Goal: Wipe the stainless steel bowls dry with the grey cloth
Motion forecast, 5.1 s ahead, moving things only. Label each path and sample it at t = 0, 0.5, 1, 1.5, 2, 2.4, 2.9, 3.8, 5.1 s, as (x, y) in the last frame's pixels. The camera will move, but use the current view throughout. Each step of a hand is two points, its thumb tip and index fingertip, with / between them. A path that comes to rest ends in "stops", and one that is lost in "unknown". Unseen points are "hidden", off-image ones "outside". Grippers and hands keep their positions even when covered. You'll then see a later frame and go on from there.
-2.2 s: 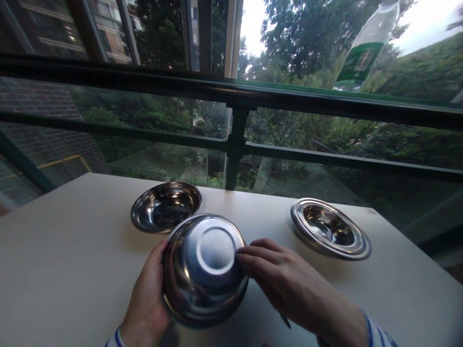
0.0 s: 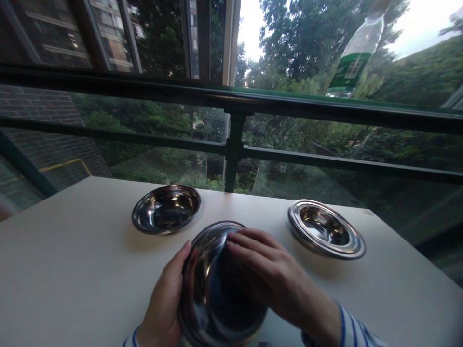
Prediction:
deep stainless steel bowl: (221, 284) (223, 287) (220, 281) (218, 276) (218, 280) (218, 282) (217, 281) (221, 268) (236, 238)
grey cloth: (264, 271) (259, 268) (254, 265) (275, 275) (261, 276) (248, 277) (242, 278) (243, 273) (261, 272)
right hand: (245, 261)/(227, 244) (240, 267)/(220, 248) (212, 319)/(193, 297) (255, 242)/(241, 228) (245, 259)/(232, 245) (235, 277)/(219, 265) (232, 280)/(219, 266) (238, 267)/(225, 248) (259, 249)/(246, 233)

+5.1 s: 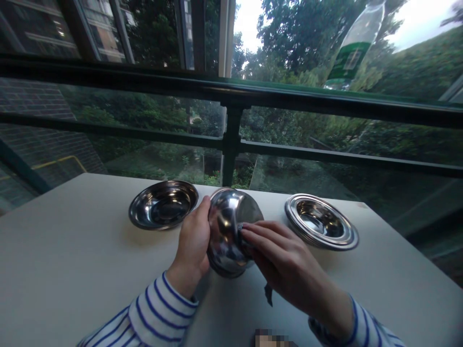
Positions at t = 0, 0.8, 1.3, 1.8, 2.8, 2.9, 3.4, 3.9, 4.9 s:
grey cloth: (258, 263) (262, 257) (265, 247) (259, 261) (257, 256) (261, 248) (261, 267) (265, 257) (259, 258)
left hand: (215, 199)/(222, 206) (217, 202)/(222, 206) (218, 202)/(223, 208) (214, 200)/(218, 207) (214, 200)/(219, 206) (217, 201)/(222, 208) (208, 201)/(213, 204) (205, 197)/(211, 198) (203, 194)/(210, 195)
right hand: (256, 241)/(243, 227) (257, 239)/(246, 224) (260, 229)/(251, 218) (252, 243)/(240, 229) (251, 239)/(240, 224) (255, 235)/(243, 221) (253, 244)/(240, 230) (256, 238)/(244, 226) (254, 241)/(242, 226)

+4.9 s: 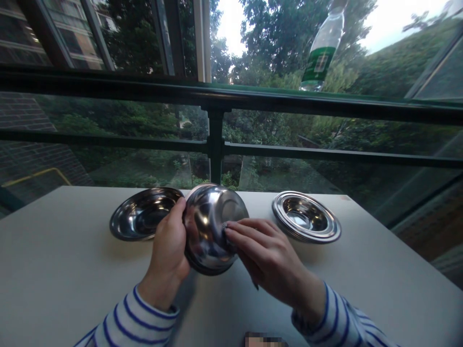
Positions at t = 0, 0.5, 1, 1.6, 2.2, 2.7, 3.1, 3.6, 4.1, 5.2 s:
deep stainless steel bowl: (215, 229) (218, 233) (220, 235) (220, 236) (220, 234) (219, 235) (221, 237) (220, 236) (223, 239) (220, 232)
grey cloth: (244, 260) (249, 249) (257, 248) (259, 249) (260, 245) (255, 247) (255, 241) (252, 236) (250, 224) (215, 232)
left hand: (186, 200)/(194, 200) (193, 203)/(201, 203) (195, 204)/(202, 204) (198, 208)/(206, 206) (195, 206)/(203, 204) (192, 205)/(201, 202) (193, 207)/(201, 206) (194, 207)/(201, 208) (198, 208)/(205, 209) (197, 206)/(206, 205)
right hand: (239, 243)/(227, 229) (245, 231)/(234, 219) (247, 228)/(236, 217) (249, 225)/(239, 215) (249, 223)/(239, 212) (248, 231)/(232, 211) (252, 223)/(239, 207) (253, 228)/(241, 209) (256, 225)/(250, 206) (232, 253)/(218, 226)

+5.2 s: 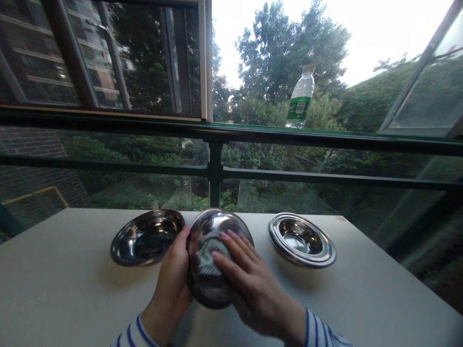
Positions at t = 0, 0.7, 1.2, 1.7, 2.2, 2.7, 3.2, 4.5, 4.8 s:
deep stainless steel bowl: (218, 256) (225, 264) (229, 272) (231, 272) (227, 275) (228, 273) (231, 265) (205, 247) (206, 251)
grey cloth: (213, 256) (211, 265) (239, 243) (248, 238) (229, 246) (236, 243) (255, 229) (249, 233) (219, 275)
left hand: (197, 229)/(206, 228) (207, 233)/(213, 237) (216, 236)/(226, 270) (214, 237)/(226, 268) (219, 241)/(224, 274) (220, 240)/(224, 273) (214, 236)/(216, 264) (177, 223)/(184, 215) (183, 227)/(193, 219)
right hand: (229, 279)/(217, 250) (229, 286)/(218, 253) (247, 262)/(232, 239) (253, 249)/(239, 228) (243, 266)/(231, 242) (249, 256)/(236, 233) (259, 234)/(244, 223) (256, 253)/(251, 222) (236, 292)/(222, 272)

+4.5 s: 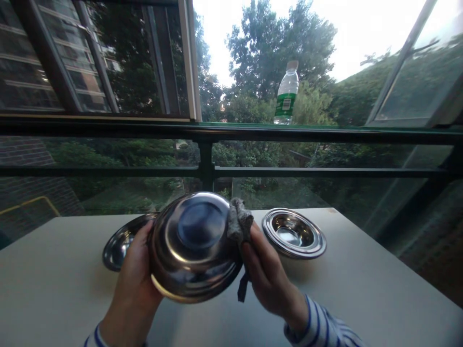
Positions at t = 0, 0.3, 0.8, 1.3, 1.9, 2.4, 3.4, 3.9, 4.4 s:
deep stainless steel bowl: (198, 247) (199, 251) (206, 264) (209, 265) (212, 268) (204, 256) (198, 247) (220, 267) (221, 273)
grey cloth: (239, 229) (212, 273) (215, 255) (194, 274) (231, 233) (198, 264) (216, 254) (243, 219) (233, 226)
left hand: (168, 225)/(175, 217) (174, 229)/(185, 220) (182, 232)/(195, 228) unknown
right hand: (247, 249)/(240, 219) (230, 288)/(213, 269) (219, 297)/(203, 268) (219, 298)/(202, 271) (231, 264)/(221, 232) (219, 286)/(206, 249) (230, 283)/(220, 252) (246, 233)/(236, 212) (242, 243)/(228, 222)

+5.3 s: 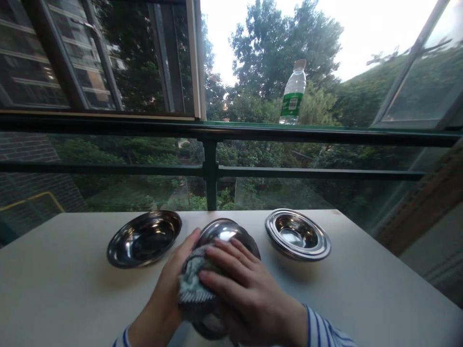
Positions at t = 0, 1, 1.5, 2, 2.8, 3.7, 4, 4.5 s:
deep stainless steel bowl: (223, 270) (223, 277) (213, 264) (221, 258) (228, 278) (227, 295) stops
grey cloth: (198, 282) (210, 251) (256, 223) (287, 260) (288, 261) (250, 248) (255, 245) (256, 254)
left hand: (203, 231)/(209, 229) (201, 235)/(210, 233) (208, 228)/(205, 256) (219, 237)/(216, 270) (264, 317)/(253, 319) (229, 226)/(230, 215) (240, 230)/(238, 220) (239, 231)/(238, 225)
right hand: (218, 309)/(200, 278) (223, 283)/(211, 246) (260, 226)/(248, 218) (296, 265)/(280, 248) (298, 264)/(284, 249) (273, 229)/(260, 219) (275, 229)/(262, 222) (279, 235)/(268, 225)

